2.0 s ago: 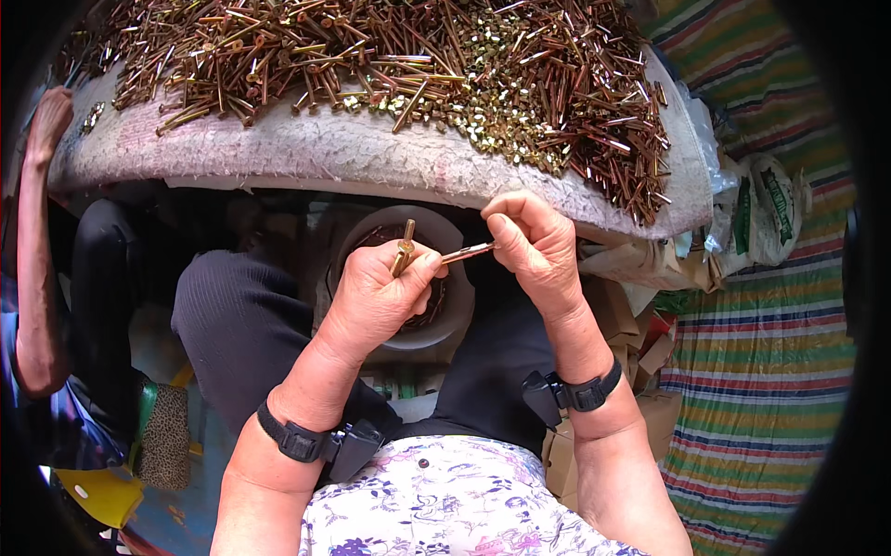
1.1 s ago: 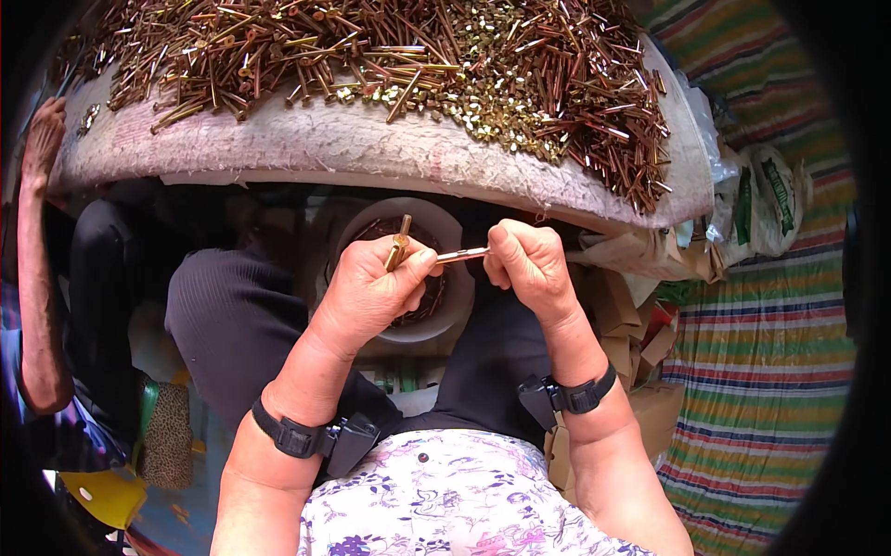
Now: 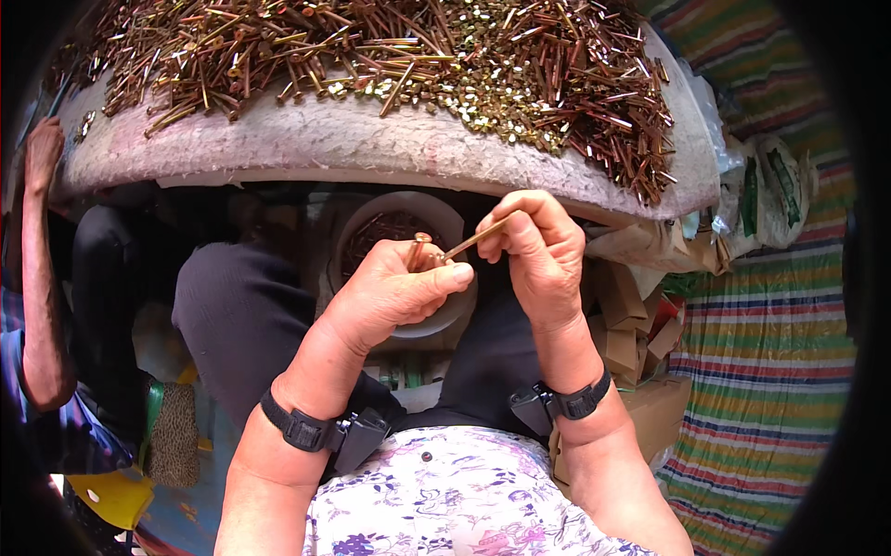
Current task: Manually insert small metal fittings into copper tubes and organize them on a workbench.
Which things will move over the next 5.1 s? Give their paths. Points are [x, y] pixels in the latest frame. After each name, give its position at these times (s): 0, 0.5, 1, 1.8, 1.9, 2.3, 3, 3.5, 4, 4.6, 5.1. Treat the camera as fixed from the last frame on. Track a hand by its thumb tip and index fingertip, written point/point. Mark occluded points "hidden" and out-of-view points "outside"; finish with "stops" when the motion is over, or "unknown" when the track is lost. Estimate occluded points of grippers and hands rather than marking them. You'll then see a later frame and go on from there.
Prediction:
bunch of brass bolts: [418, 252] [427, 250] [426, 253] [416, 252] [414, 262] [364, 237] [349, 230] [355, 233] [356, 235] [372, 246] [372, 244]
long brass bolt: [473, 239] [485, 246] [481, 250] [478, 252] [469, 258] [433, 229] [419, 219] [425, 226] [427, 229] [432, 250] [439, 252]
copper sleeve tube: hidden hidden hidden [527, 239] [498, 248] [442, 224] [427, 213] [434, 221] [435, 224] [441, 247] [448, 249]
small brass nut: hidden hidden hidden hidden hidden hidden hidden [467, 203] [465, 208] [466, 238] [478, 240]
left hand: [460, 269]/[456, 285] [469, 257]/[463, 280] [464, 260]/[460, 281] [458, 262]/[453, 276] [458, 265]/[453, 269] [412, 232]/[421, 244] [396, 224]/[409, 236] [402, 230]/[413, 242] [403, 233]/[413, 245] [417, 249]/[417, 264] [418, 251]/[416, 263]
right hand: [502, 217]/[488, 215] [604, 202]/[606, 200] [621, 189]/[623, 195] [559, 232]/[553, 228] [522, 238]/[514, 236] [483, 165]/[484, 150] [481, 168]/[476, 161] [472, 207]/[466, 192] [468, 204]/[468, 208] [473, 212]/[483, 248] [488, 208]/[481, 240]

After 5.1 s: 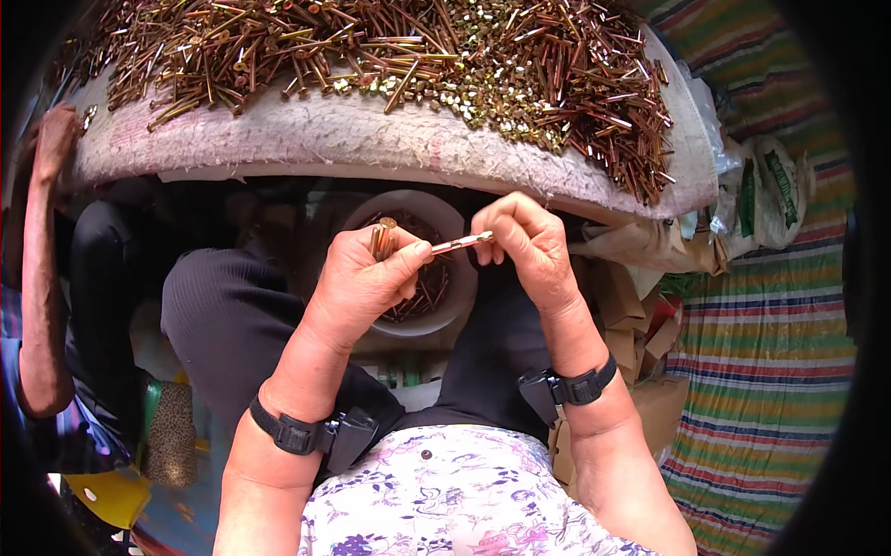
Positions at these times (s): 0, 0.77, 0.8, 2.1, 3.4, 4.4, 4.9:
bunch of brass bolts: [381, 238] [405, 273] [406, 272] [438, 241] [367, 229] [373, 228] [378, 232]
long brass bolt: hidden hidden hidden [494, 236] [427, 212] [432, 214] [436, 225]
copper sleeve tube: hidden hidden hidden [567, 210] [433, 207] [439, 208] [443, 222]
small brass nut: hidden hidden hidden hidden hidden [479, 189] [473, 207]
left hand: [428, 245]/[426, 258] [398, 195]/[445, 209] [405, 196]/[447, 205] [472, 242]/[478, 260] [402, 217]/[417, 236] [407, 219]/[424, 236] [415, 229]/[427, 243]
right hand: [498, 204]/[490, 236] [425, 258]/[423, 250] [417, 261]/[413, 251] [573, 211]/[586, 191] [489, 110]/[481, 97] [484, 192]/[472, 175] [482, 206]/[474, 202]

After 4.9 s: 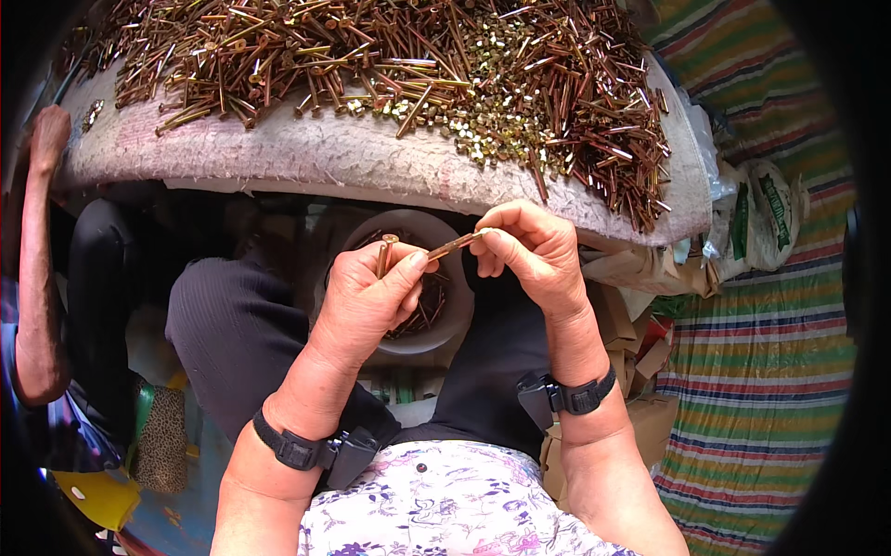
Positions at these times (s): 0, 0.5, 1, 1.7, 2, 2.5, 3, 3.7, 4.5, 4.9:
bunch of brass bolts: [386, 254] [393, 261] [400, 267] [399, 274] [400, 273] [402, 275] [419, 287] hidden hidden hidden
long brass bolt: [443, 250] [446, 256] [448, 262] [451, 278] [451, 279] [450, 283] hidden hidden hidden hidden
copper sleeve tube: [450, 247] [453, 253] [457, 258] [458, 275] [458, 277] [457, 282] hidden hidden hidden hidden
small brass nut: [479, 234] [484, 250] [484, 250] [483, 271] [482, 272] [480, 279] hidden hidden hidden hidden
long brass bolt: hidden hidden hidden hidden hidden hidden [433, 272] [473, 260] [447, 251] [432, 235]
copper sleeve tube: [539, 182] [539, 182] [539, 182] [539, 182] [539, 182] [539, 182] [539, 182] [515, 208] [480, 246] [439, 230]
long brass bolt: hidden hidden hidden hidden hidden hidden hidden [410, 258] [391, 255] [370, 246]
right hand: [487, 233]/[480, 229] [490, 233]/[494, 271] [493, 236]/[492, 275] [486, 253]/[488, 285] [484, 262]/[488, 288] [485, 259]/[489, 300] [435, 278]/[427, 269] [531, 177]/[544, 183] [448, 254]/[447, 259] [486, 160]/[498, 167]

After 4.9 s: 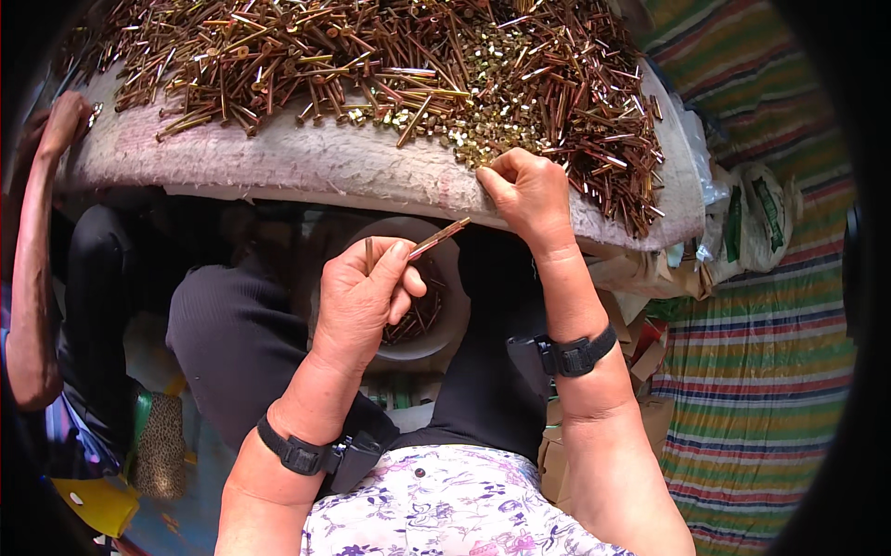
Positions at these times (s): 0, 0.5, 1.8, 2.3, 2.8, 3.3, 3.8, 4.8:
long brass bolt: [430, 243] [434, 245] [438, 250] [438, 252] [442, 255] [441, 274] [439, 273] hidden
copper sleeve tube: [437, 238] [441, 240] [445, 247] [446, 249] [450, 252] [449, 274] [446, 272] hidden
small brass nut: hidden hidden [479, 232] [477, 238] [482, 242] [486, 270] [472, 270] hidden
long brass bolt: [369, 254] [373, 254] [379, 255] [379, 255] [377, 256] [384, 264] [383, 262] [411, 287]
left hand: [402, 243]/[415, 250] [406, 244]/[418, 251] [413, 247]/[422, 258] [413, 249]/[422, 259] [412, 253]/[419, 263] [419, 266]/[422, 277] [418, 261]/[422, 272] [419, 263]/[439, 279]
right hand: [482, 168]/[493, 175] [480, 168]/[489, 164] [488, 239]/[486, 227] [483, 242]/[483, 231] [484, 238]/[478, 235] [485, 244]/[490, 268] [473, 262]/[474, 282] [672, 515]/[661, 493]

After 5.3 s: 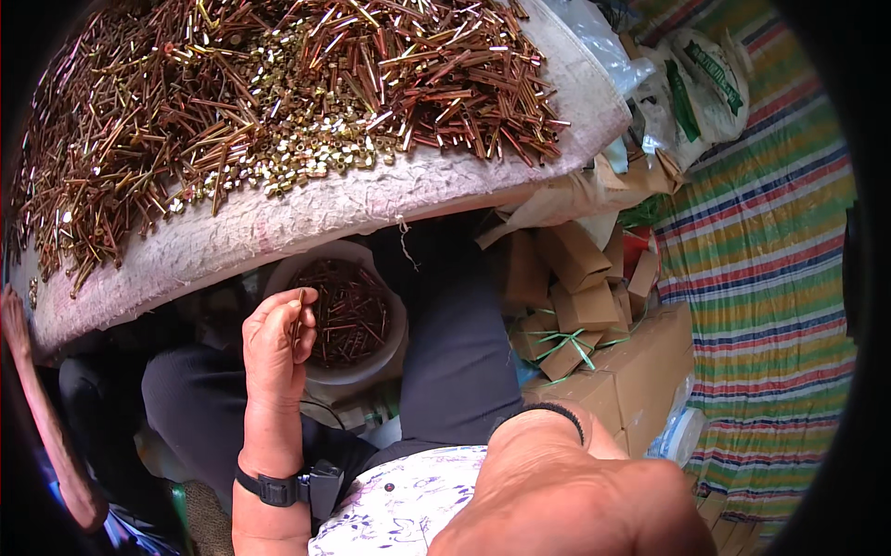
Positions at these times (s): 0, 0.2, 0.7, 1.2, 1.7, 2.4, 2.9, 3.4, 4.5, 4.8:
long brass bolt: [298, 317] [300, 319] [331, 308] [340, 314] [330, 326] [280, 318] [276, 303] [291, 298] hidden hidden
copper sleeve tube: hidden hidden hidden [508, 209] [343, 310] [282, 314] [278, 299] [293, 294] [310, 308] [315, 312]
left hand: [294, 303]/[311, 293] [304, 303]/[317, 291] [325, 307]/[338, 300] [333, 314]/[346, 307] [318, 321]/[331, 318] [269, 321]/[280, 314] [261, 303]/[284, 317] [275, 297]/[299, 328] [303, 312]/[303, 339] [300, 310]/[300, 338]
right hand: outside [540, 522]/[525, 508] [518, 154]/[525, 155] [509, 195]/[500, 191] [364, 293]/[353, 292] [275, 285]/[285, 287] [303, 180]/[304, 173] [304, 269]/[291, 259] [310, 284]/[328, 297] [313, 299]/[330, 306]

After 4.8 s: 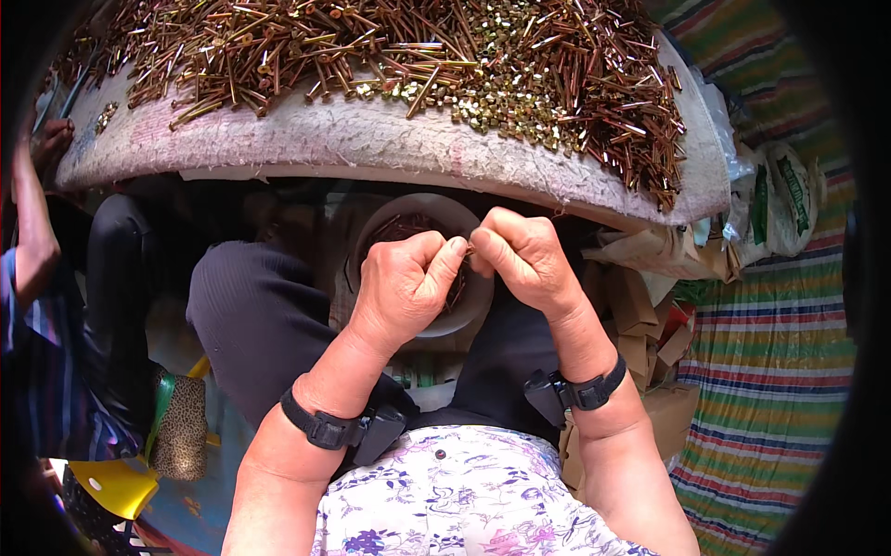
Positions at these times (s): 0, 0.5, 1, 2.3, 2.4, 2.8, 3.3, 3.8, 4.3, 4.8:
long brass bolt: hidden hidden hidden [276, 150] [277, 148] [281, 148] [305, 136] [343, 120] [320, 121] hidden
handful of brass bolts: hidden hidden hidden hidden hidden hidden [362, 75] [368, 110] [365, 135] hidden
left hand: [458, 241]/[437, 268] [463, 254]/[453, 232] [417, 210]/[411, 180] [297, 138]/[312, 174] [297, 137]/[312, 174] [304, 134]/[321, 168] [323, 129]/[363, 129] [359, 119]/[399, 116] [355, 115]/[382, 106] [428, 174]/[434, 154]
right hand: [475, 236]/[480, 250] [461, 154]/[465, 146] [424, 120]/[421, 113] [318, 94]/[370, 87] [318, 92]/[369, 87] [333, 91]/[358, 88] [369, 97]/[392, 103] [390, 149]/[407, 137] [411, 112]/[435, 87] [367, 164]/[348, 139]

